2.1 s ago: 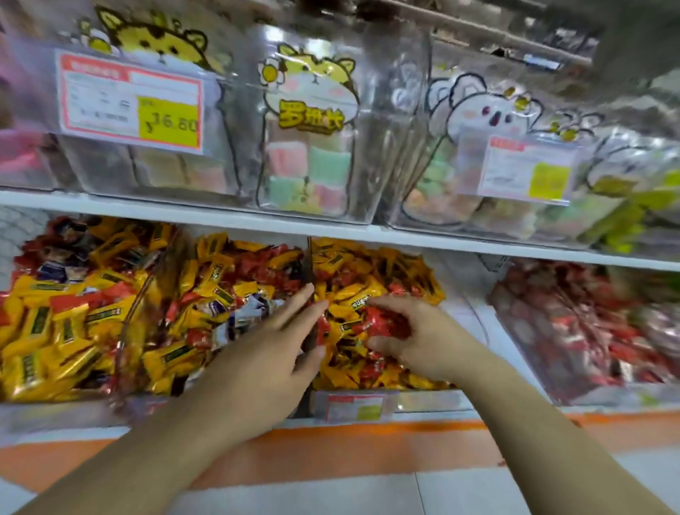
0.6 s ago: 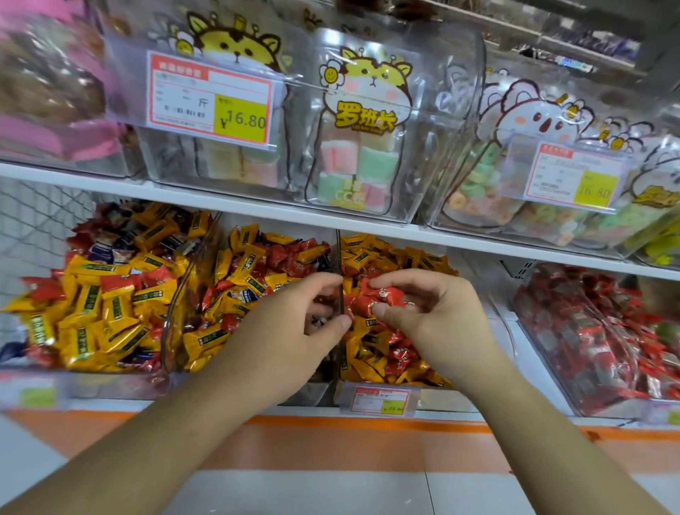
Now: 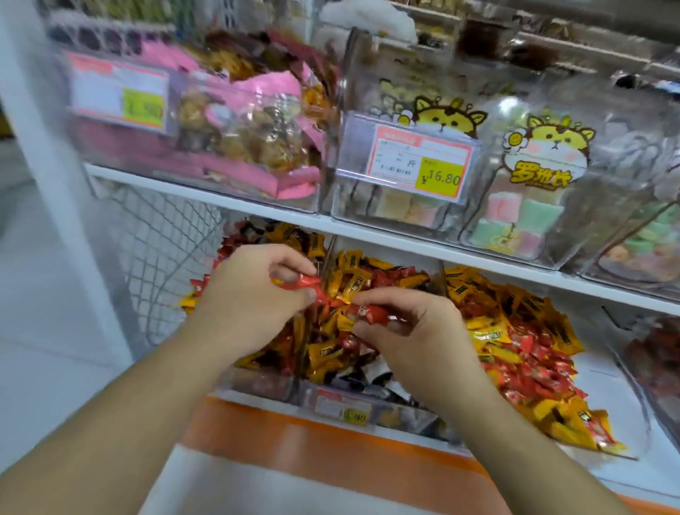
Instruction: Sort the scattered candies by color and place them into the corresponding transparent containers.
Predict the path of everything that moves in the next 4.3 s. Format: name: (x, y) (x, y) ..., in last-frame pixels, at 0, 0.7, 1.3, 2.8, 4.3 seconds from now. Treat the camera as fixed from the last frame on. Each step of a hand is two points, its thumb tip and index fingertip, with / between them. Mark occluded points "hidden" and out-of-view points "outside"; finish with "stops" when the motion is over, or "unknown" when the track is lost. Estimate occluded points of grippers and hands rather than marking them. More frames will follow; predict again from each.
red wrapped candy: hidden hidden hidden (472, 309) (304, 278)
left hand: (318, 290)/(318, 274) (312, 280)/(332, 255) (474, 361)/(473, 306) (471, 363)/(475, 307) (323, 285)/(326, 259)
right hand: (357, 322)/(353, 302) (401, 317)/(392, 281) (493, 319)/(493, 292) (467, 308)/(469, 299) (431, 318)/(418, 301)

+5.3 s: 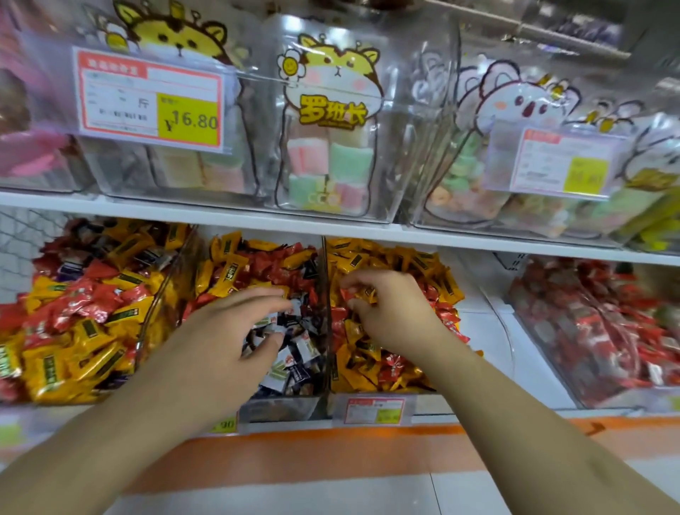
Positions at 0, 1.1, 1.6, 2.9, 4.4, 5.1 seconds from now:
red wrapped candy: hidden (292, 300) (37, 272) hidden hidden hidden
red wrapped candy: hidden (314, 295) (130, 283) hidden hidden hidden
red wrapped candy: hidden hidden hidden hidden (394, 337) (402, 323)
left hand: (285, 328)/(303, 293) (287, 314)/(293, 286) (32, 278)/(46, 258) (328, 343)/(335, 290) (346, 368)/(355, 306) (341, 368)/(354, 313)
right hand: (352, 299)/(341, 281) (302, 308)/(299, 285) (128, 289)/(119, 267) (363, 295)/(365, 303) (386, 370)/(378, 320) (396, 329)/(396, 317)

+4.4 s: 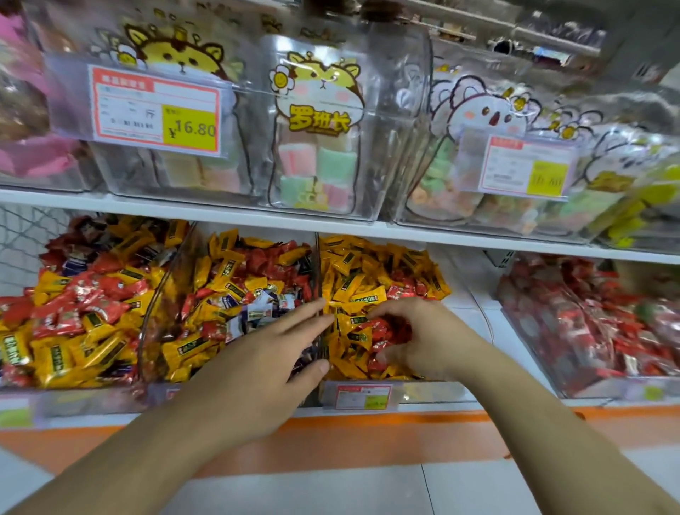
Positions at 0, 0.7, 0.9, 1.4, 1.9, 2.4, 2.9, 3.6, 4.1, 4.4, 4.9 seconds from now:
red wrapped candy: (382, 329) (389, 316) (394, 292) (238, 287) (65, 256) hidden hidden hidden hidden hidden hidden
red wrapped candy: hidden hidden hidden hidden hidden hidden hidden (379, 335) (329, 326) (331, 332) (332, 341)
left hand: (334, 355)/(344, 298) (330, 355)/(343, 304) (322, 342)/(336, 302) (237, 310)/(233, 281) (39, 270)/(49, 250) (198, 292)/(214, 251) (345, 352)/(348, 295) (334, 355)/(345, 305) (342, 341)/(353, 297) (336, 338)/(341, 308) (335, 345)/(339, 319)
right hand: (374, 360)/(368, 313) (384, 322)/(384, 310) (390, 305)/(393, 289) (243, 307)/(237, 290) (54, 259)/(71, 224) (318, 292)/(298, 265) (370, 357)/(367, 329) (382, 342)/(377, 336) (337, 326)/(340, 330) (371, 344)/(371, 332) (364, 365)/(363, 328)

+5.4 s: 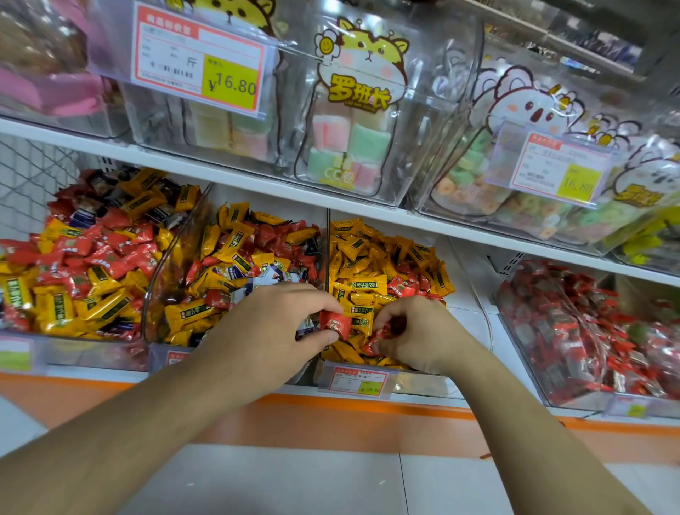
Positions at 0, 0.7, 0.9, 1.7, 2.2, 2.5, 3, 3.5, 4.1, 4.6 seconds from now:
red wrapped candy: (336, 324) (334, 319) (298, 294) hidden hidden hidden hidden hidden hidden hidden
red wrapped candy: (378, 339) (404, 303) (368, 286) hidden hidden hidden hidden hidden hidden hidden
red wrapped candy: hidden hidden hidden hidden hidden (412, 291) (412, 291) (412, 291) (418, 291) (426, 279)
left hand: (341, 330)/(347, 305) (341, 322)/(347, 298) (304, 299)/(310, 274) (88, 210)/(111, 182) (327, 305)/(341, 256) (342, 313)/(355, 276) (339, 319)/(356, 283) stops
right hand: (371, 347)/(377, 337) (395, 315)/(401, 301) (363, 297)/(371, 279) (195, 244)/(188, 212) (437, 305)/(425, 277) (400, 296)/(406, 264) (413, 299)/(408, 293) (442, 293)/(419, 270) (408, 302)/(406, 290) (412, 291)/(409, 277)

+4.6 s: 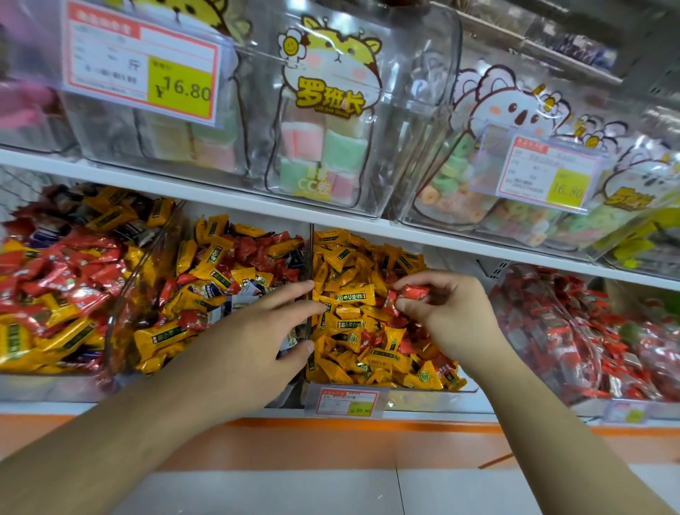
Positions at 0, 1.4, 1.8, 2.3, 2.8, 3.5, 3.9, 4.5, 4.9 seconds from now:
red wrapped candy: hidden hidden hidden (399, 293) (403, 285) (106, 258) (35, 246) hidden hidden
left hand: (319, 336)/(338, 294) (190, 279)/(211, 237) (323, 327)/(337, 272) (327, 338)/(342, 282) (322, 333)/(337, 282) (87, 276)/(93, 257) (26, 249)/(47, 208) (309, 318)/(320, 263) (324, 327)/(330, 267)
right hand: (401, 303)/(397, 289) (300, 278)/(304, 249) (399, 290)/(400, 263) (392, 304)/(394, 285) (399, 291)/(402, 274) (94, 265)/(96, 241) (71, 268)/(77, 213) (427, 301)/(407, 271) (407, 304)/(396, 282)

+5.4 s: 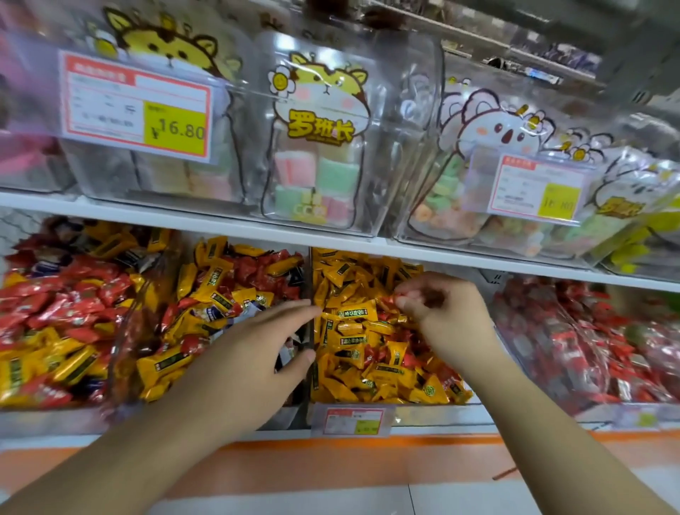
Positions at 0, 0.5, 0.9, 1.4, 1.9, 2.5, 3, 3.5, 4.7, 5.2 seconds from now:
red wrapped candy: (402, 302) (173, 296) hidden hidden hidden hidden hidden hidden hidden hidden
red wrapped candy: hidden hidden hidden hidden (393, 316) (397, 315) (244, 334) (58, 276) hidden hidden
left hand: (319, 346)/(329, 292) (186, 301)/(181, 287) (177, 312)/(182, 260) (337, 366)/(351, 309) (338, 375)/(353, 336) (334, 374)/(347, 341) (246, 347)/(253, 317) (72, 287)/(86, 250) (338, 381)/(349, 329) (333, 381)/(346, 338)
right hand: (400, 300)/(398, 294) (259, 326)/(254, 306) (367, 298)/(350, 286) (395, 315)/(386, 306) (383, 316)/(380, 317) (395, 321)/(390, 311) (251, 344)/(250, 305) (254, 320)/(237, 295) (410, 295)/(413, 273) (404, 365)/(370, 337)

